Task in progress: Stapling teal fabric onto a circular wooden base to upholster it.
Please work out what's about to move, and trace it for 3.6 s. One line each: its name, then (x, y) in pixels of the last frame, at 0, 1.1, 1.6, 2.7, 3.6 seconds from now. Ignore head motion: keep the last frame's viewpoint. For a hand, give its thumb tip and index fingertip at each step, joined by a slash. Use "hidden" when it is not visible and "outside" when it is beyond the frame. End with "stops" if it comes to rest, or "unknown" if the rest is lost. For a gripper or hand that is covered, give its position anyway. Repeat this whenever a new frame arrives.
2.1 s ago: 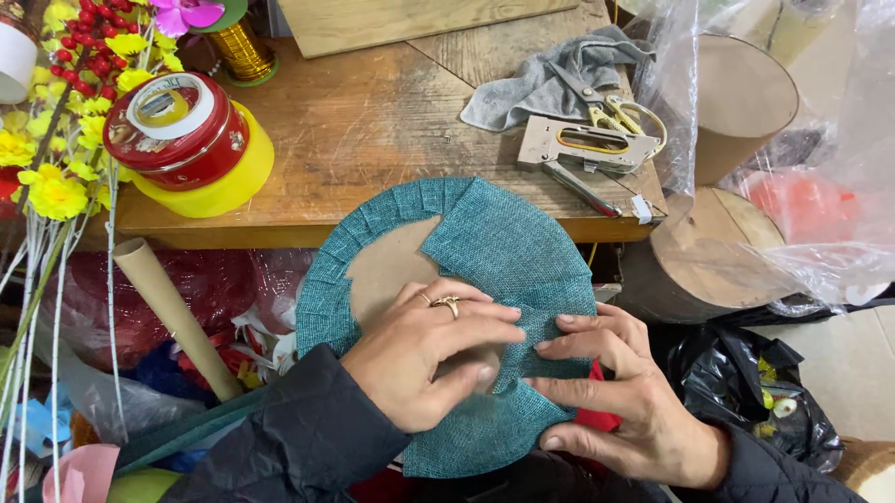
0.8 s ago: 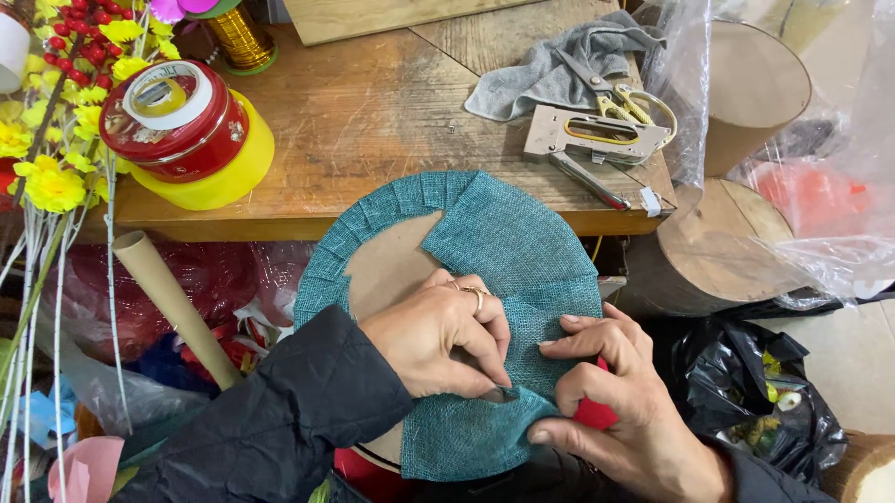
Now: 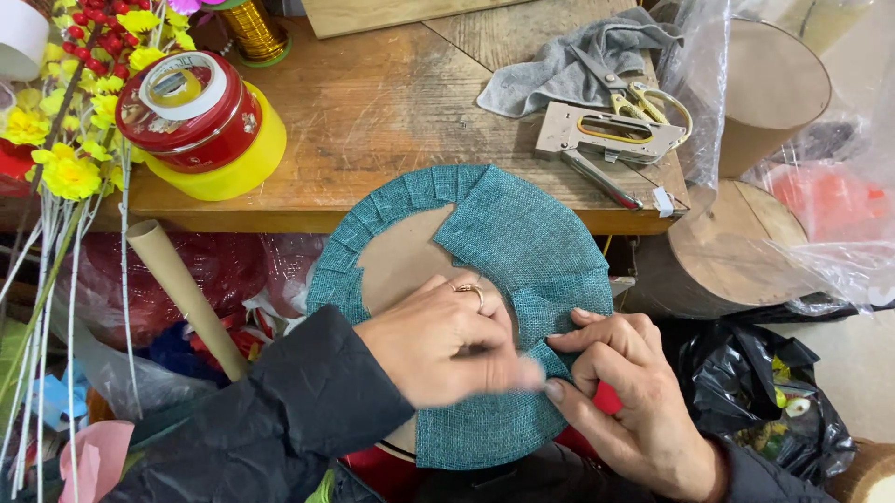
round wooden base wrapped in teal fabric: (459, 316) (455, 305) (435, 306) (432, 327) (343, 384)
metal staple gun: (607, 137) (607, 137) (585, 133) (692, 447) (682, 407)
left hand: (525, 370)/(488, 378) (565, 487)/(564, 379) (557, 425)/(563, 380) (560, 469)/(570, 358) (520, 481)/(501, 377)
right hand: (551, 388)/(586, 404) (558, 346)/(552, 322) (588, 186)/(604, 126) outside/(725, 456) (697, 426)/(719, 417)

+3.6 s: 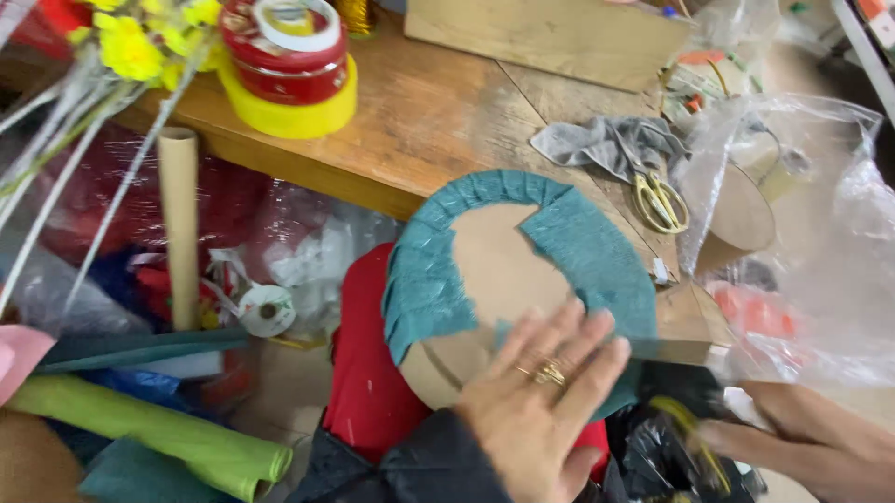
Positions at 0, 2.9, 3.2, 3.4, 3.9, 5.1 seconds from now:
round wooden base wrapped in teal fabric: (517, 300) (591, 308) (591, 308) (538, 295) (547, 327) (767, 285)
metal staple gun: (688, 426) (645, 192) stops
rectangular piece of teal fabric: hidden (337, 295) (810, 488) (747, 351) (705, 260) outside
left hand: (585, 444)/(612, 341) (238, 445)/(241, 355) (534, 436)/(530, 414) (396, 300)/(390, 285) (405, 306)/(387, 277) (649, 206)/(526, 92)

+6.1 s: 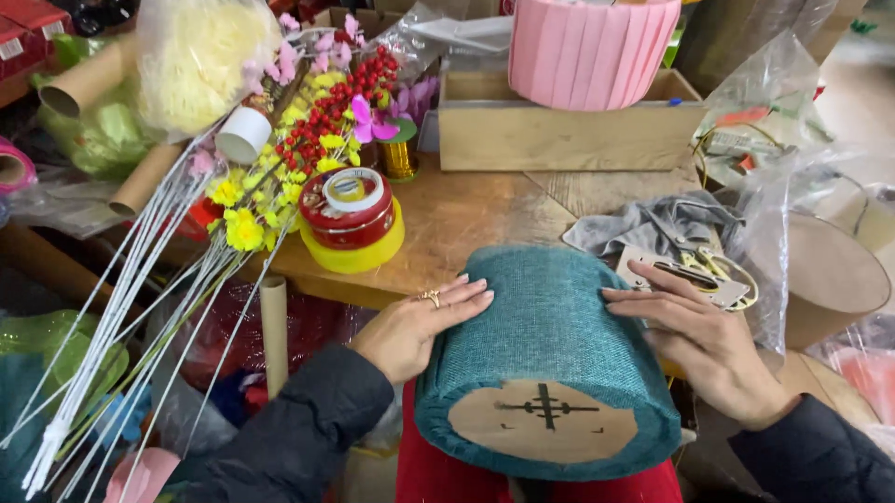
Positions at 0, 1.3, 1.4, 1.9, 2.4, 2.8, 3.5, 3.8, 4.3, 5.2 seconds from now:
round wooden base wrapped in teal fabric: (543, 366) (570, 362) (575, 355) (568, 365) (557, 384) (566, 409) (556, 360) (565, 356) stops
rectangular piece of teal fabric: (543, 313) (585, 373) (588, 368) (597, 369) (610, 379) (622, 405) (541, 449) (539, 446) (551, 445) (560, 470)
left hand: (420, 327)/(490, 299) (548, 425)/(549, 349) (537, 410)/(542, 340) (598, 425)/(597, 361) (597, 422)/(606, 384) (534, 488)/(538, 448) (427, 392)/(427, 335) (470, 432)/(425, 361) (486, 448)/(486, 397) (486, 449)/(476, 423)
right hand: (651, 328)/(611, 310) (667, 409)/(648, 366) (665, 400)/(647, 353) (700, 357)/(670, 319) (659, 360)/(642, 324) (678, 375)/(664, 351) (601, 498)/(637, 449) (597, 498)/(633, 453) (669, 496)/(690, 409) (642, 485)/(643, 453)

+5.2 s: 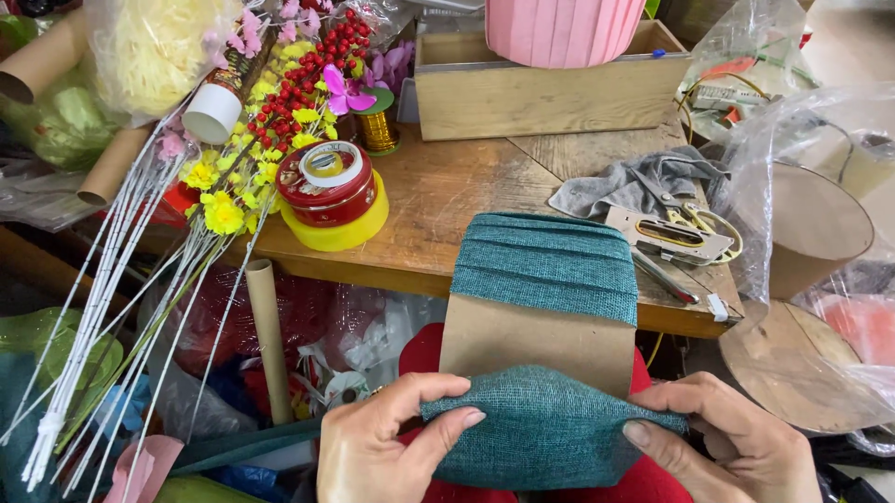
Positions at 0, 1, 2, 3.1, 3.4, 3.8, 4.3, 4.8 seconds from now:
round wooden base wrapped in teal fabric: (540, 321) (540, 321) (540, 321) (540, 321) (540, 321) (540, 321) (502, 365) (508, 344)
rectangular piece of teal fabric: (548, 426) (549, 373) (523, 425) (536, 373) (552, 363) outside outside (514, 451)
left hand: (474, 412)/(462, 387) (481, 308)/(453, 310) (413, 387)/(413, 386) (531, 265)/(519, 276) (565, 262)/(547, 267) (402, 497)/(401, 502) (431, 473)/(430, 480) (423, 388)/(424, 385)
right hand: (629, 435)/(629, 405) (611, 346)/(636, 353) (626, 436)/(649, 445) (639, 430)/(598, 408) unknown

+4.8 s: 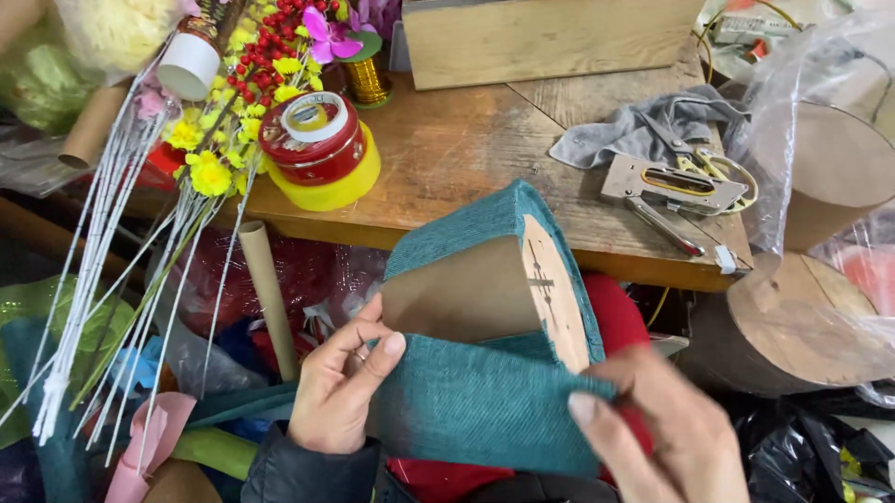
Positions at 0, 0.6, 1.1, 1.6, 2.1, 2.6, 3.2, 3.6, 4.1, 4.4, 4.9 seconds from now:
round wooden base wrapped in teal fabric: (489, 296) (464, 275) (469, 352) (469, 352) (469, 352) (469, 352) (469, 352) (469, 352) (462, 351) (462, 331) (489, 306)
rectangular piece of teal fabric: (487, 402) (476, 359) (371, 223) (329, 186) (388, 252) (430, 275) (449, 298) (449, 297) (443, 298) (427, 303) (445, 285)
left hand: (398, 341)/(399, 338) (376, 311)/(378, 310) (354, 170)/(300, 87) (261, 211)/(273, 232) (349, 303)/(318, 293) (377, 330)/(362, 324) (406, 338)/(377, 349) (407, 339)/(378, 347) (404, 342)/(373, 338) (390, 348)/(321, 307) (401, 360)/(447, 327)
right hand: (579, 396)/(580, 393) (572, 310)/(568, 318) (372, 56)/(365, 73) (466, 256)/(470, 200) (458, 263)/(476, 260) (500, 296)/(513, 278) (501, 306)/(522, 281) (502, 306)/(521, 277) (514, 315)/(517, 284) (512, 318)/(511, 282) (503, 318)/(506, 285)

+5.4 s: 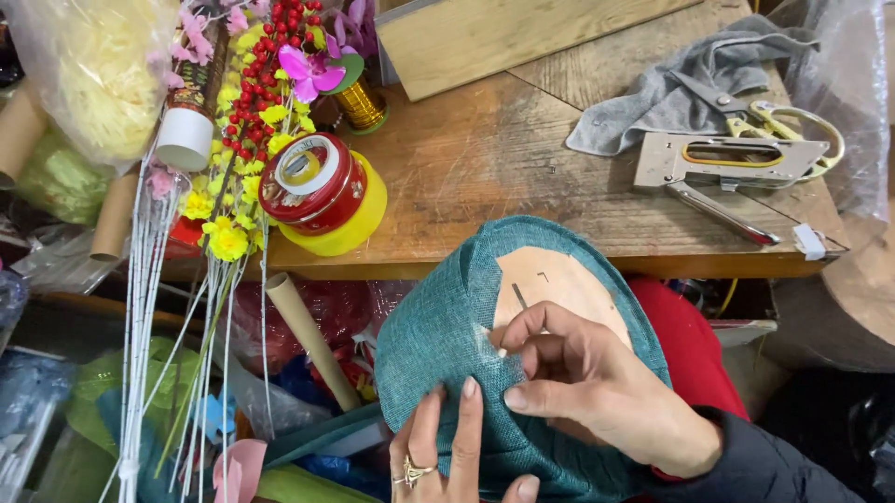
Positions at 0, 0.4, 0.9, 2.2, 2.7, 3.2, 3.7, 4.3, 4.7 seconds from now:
round wooden base wrapped in teal fabric: (520, 356) (526, 352) (518, 350) (394, 406) (399, 411) (428, 412) (449, 378) (454, 363) (450, 365)
metal staple gun: (724, 165) (724, 165) (724, 165) hidden hidden (670, 354) (616, 386) (551, 382) (526, 387)
rectangular piece of teal fabric: (441, 342) (443, 340) (438, 340) (385, 374) (389, 380) (407, 387) (418, 362) (419, 352) (412, 360)
left hand: (531, 464)/(470, 386) (525, 450)/(468, 383) (524, 446)/(471, 381) (434, 428)/(416, 393) (429, 434)/(419, 396) outside/(465, 415) (525, 465)/(478, 399) (494, 423)/(472, 393) (477, 437)/(460, 406)
right hand: (506, 398)/(512, 355) (503, 397)/(508, 354) (506, 394)/(492, 346) unknown

